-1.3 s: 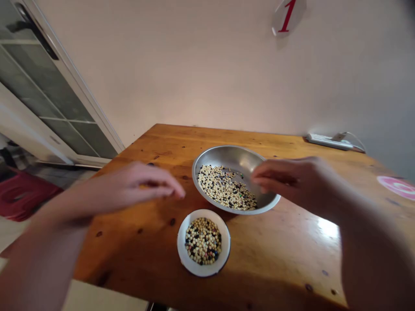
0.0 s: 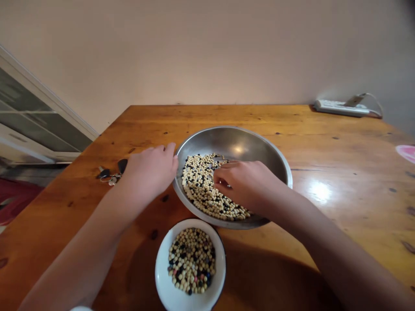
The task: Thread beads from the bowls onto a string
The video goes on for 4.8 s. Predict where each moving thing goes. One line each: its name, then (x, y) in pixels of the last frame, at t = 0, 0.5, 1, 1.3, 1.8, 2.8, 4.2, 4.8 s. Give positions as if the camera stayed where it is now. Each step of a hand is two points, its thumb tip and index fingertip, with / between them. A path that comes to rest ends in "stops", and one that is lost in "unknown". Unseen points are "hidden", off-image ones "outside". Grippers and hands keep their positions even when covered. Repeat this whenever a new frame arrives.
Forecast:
large steel bowl of beads: (232, 176) (245, 180) (252, 178) stops
left hand: (176, 156)/(171, 153) (184, 155)/(179, 154) (186, 158)/(182, 155) (186, 157)/(183, 155) (187, 157)/(184, 156) (186, 158)/(184, 154) stops
right hand: (220, 180)/(224, 187) (210, 180)/(214, 185) (206, 181)/(212, 187) (207, 182)/(213, 186) (207, 183)/(212, 186) (209, 182)/(215, 187) (226, 188)/(220, 192) (234, 196)/(227, 198)

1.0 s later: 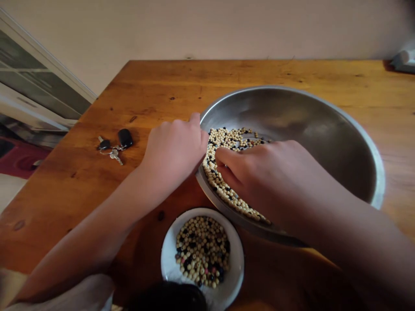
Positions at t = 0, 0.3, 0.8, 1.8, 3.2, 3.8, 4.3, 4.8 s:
right hand: (224, 165)/(231, 172) (225, 166)/(231, 171) (225, 168)/(231, 171) (228, 166)/(236, 174) (248, 175)/(240, 179) (259, 186)/(250, 189) (255, 184)/(249, 191) (253, 187)/(250, 194)

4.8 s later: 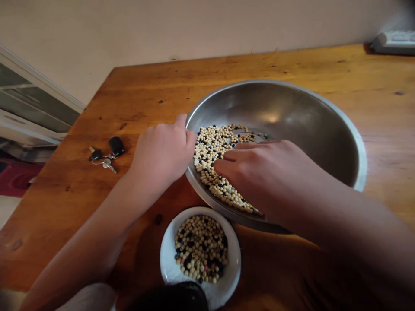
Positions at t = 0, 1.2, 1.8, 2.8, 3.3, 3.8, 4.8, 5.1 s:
right hand: (244, 181)/(241, 188) (225, 174)/(222, 180) (236, 174)/(237, 182) (240, 177)/(236, 183) (242, 179)/(236, 185) (240, 177)/(236, 184) stops

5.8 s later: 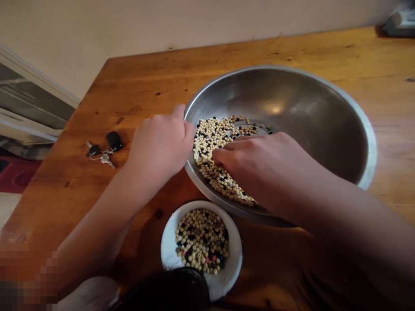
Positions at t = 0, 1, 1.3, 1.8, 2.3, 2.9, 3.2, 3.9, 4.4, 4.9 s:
right hand: (239, 170)/(236, 176) (240, 167)/(239, 175) (241, 167)/(235, 176) (235, 174)/(230, 182) (231, 156)/(228, 163) (231, 167)/(235, 176) (231, 167)/(235, 176) (233, 168)/(236, 176) (233, 166)/(235, 174) (234, 163)/(234, 172)

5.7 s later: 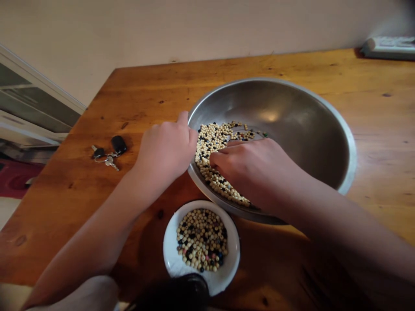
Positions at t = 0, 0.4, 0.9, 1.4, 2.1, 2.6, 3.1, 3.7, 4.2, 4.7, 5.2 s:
thin string with threaded beads: hidden hidden hidden hidden hidden hidden hidden hidden hidden (215, 161) (227, 144)
right hand: (232, 170)/(229, 176) (232, 165)/(230, 173) (230, 164)/(229, 172) (226, 162)/(229, 170) (226, 163)/(225, 170) (224, 164)/(225, 171) (230, 169)/(227, 177) (231, 172)/(216, 168) (229, 173)/(214, 171) (225, 158)/(216, 158) (220, 153)/(219, 138)

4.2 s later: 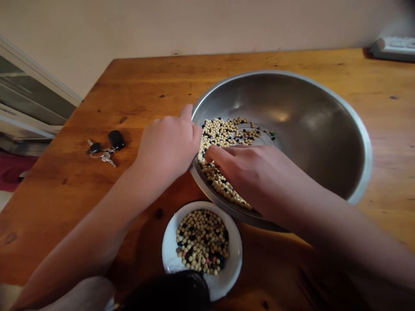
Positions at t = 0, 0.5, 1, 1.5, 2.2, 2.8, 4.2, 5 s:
large steel bowl of beads: (281, 150) (275, 152) (271, 154) (269, 155) (271, 146) stops
thin string with threaded beads: hidden (219, 160) (235, 142) (228, 147) (214, 224) (217, 256) hidden hidden
left hand: (191, 122)/(188, 117) (191, 124)/(188, 122) (189, 125)/(187, 124) (191, 118)/(189, 105) (198, 125)/(193, 114) unknown
right hand: (233, 173)/(217, 171) (229, 157)/(221, 157) (227, 152)/(226, 135) (227, 155)/(216, 137) (229, 214)/(224, 219) (225, 258)/(226, 228) (212, 272)/(205, 250) (206, 279)/(205, 265)

